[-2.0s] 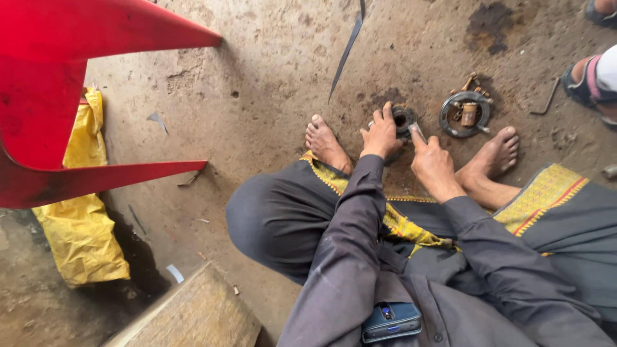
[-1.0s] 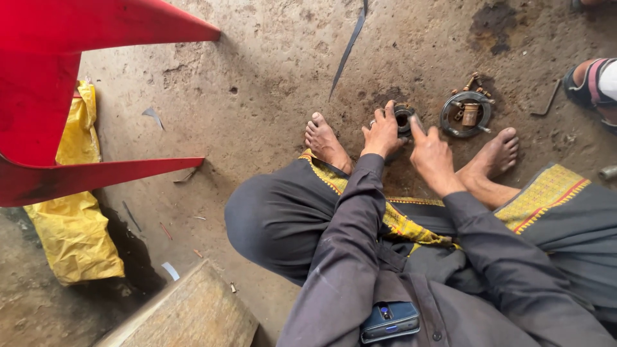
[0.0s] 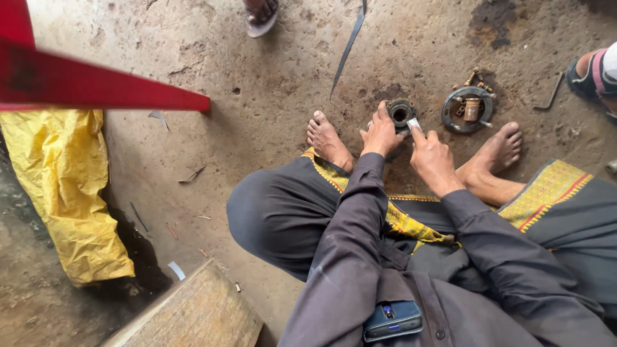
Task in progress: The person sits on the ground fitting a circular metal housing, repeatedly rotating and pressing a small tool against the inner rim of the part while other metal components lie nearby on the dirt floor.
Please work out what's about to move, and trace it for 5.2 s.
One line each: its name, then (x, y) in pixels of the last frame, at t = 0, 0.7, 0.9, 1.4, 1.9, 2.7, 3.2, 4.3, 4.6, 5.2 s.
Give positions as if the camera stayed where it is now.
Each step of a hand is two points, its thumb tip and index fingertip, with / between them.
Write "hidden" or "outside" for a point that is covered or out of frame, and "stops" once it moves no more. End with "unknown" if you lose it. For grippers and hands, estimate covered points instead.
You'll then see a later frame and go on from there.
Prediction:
left hand: (406, 137)/(380, 98) (408, 136)/(382, 99) (408, 136)/(382, 99) (406, 137)/(382, 100) (406, 138)/(382, 99) (410, 134)/(386, 90) (410, 140)/(393, 93) (409, 138)/(400, 96) stops
right hand: (415, 145)/(412, 126) (422, 139)/(414, 114) (423, 142)/(414, 116) (424, 139)/(412, 114) (423, 138)/(410, 113) (421, 141)/(418, 118) (417, 150)/(417, 127) (420, 149)/(419, 122) stops

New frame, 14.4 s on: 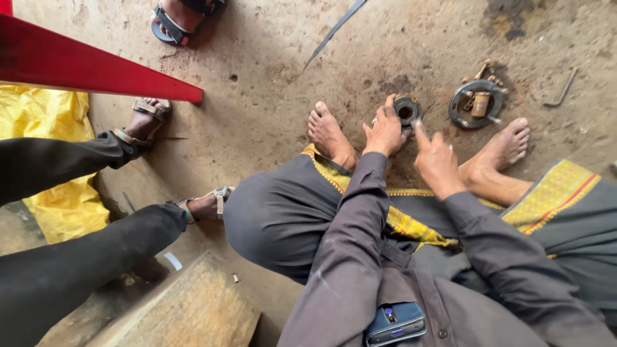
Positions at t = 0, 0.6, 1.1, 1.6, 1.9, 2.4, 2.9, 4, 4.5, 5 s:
small flat metal file: (417, 125) (418, 125) (417, 123) (418, 123) (416, 118) (413, 116) (414, 112) (414, 130) (415, 131) (416, 124)

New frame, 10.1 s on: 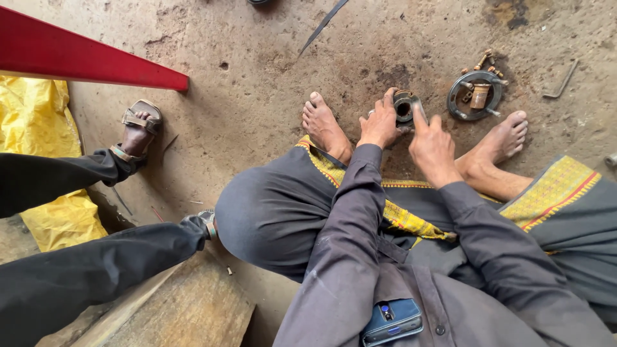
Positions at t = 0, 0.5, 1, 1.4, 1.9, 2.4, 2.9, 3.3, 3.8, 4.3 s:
left hand: (404, 129)/(391, 88) (406, 130)/(391, 87) (402, 129)/(390, 87) (403, 131)/(391, 89) (401, 129)/(391, 88) (404, 130)/(391, 88) (403, 130)/(391, 88) (403, 128)/(392, 83) (411, 120)/(380, 77) (407, 123)/(382, 82)
right hand: (420, 136)/(416, 108) (421, 137)/(416, 107) (420, 136)/(415, 106) (419, 135)/(412, 106) (421, 135)/(412, 107) (422, 135)/(415, 106) (423, 137)/(414, 107) (421, 125)/(413, 96) (418, 133)/(417, 109) (418, 134)/(412, 105)

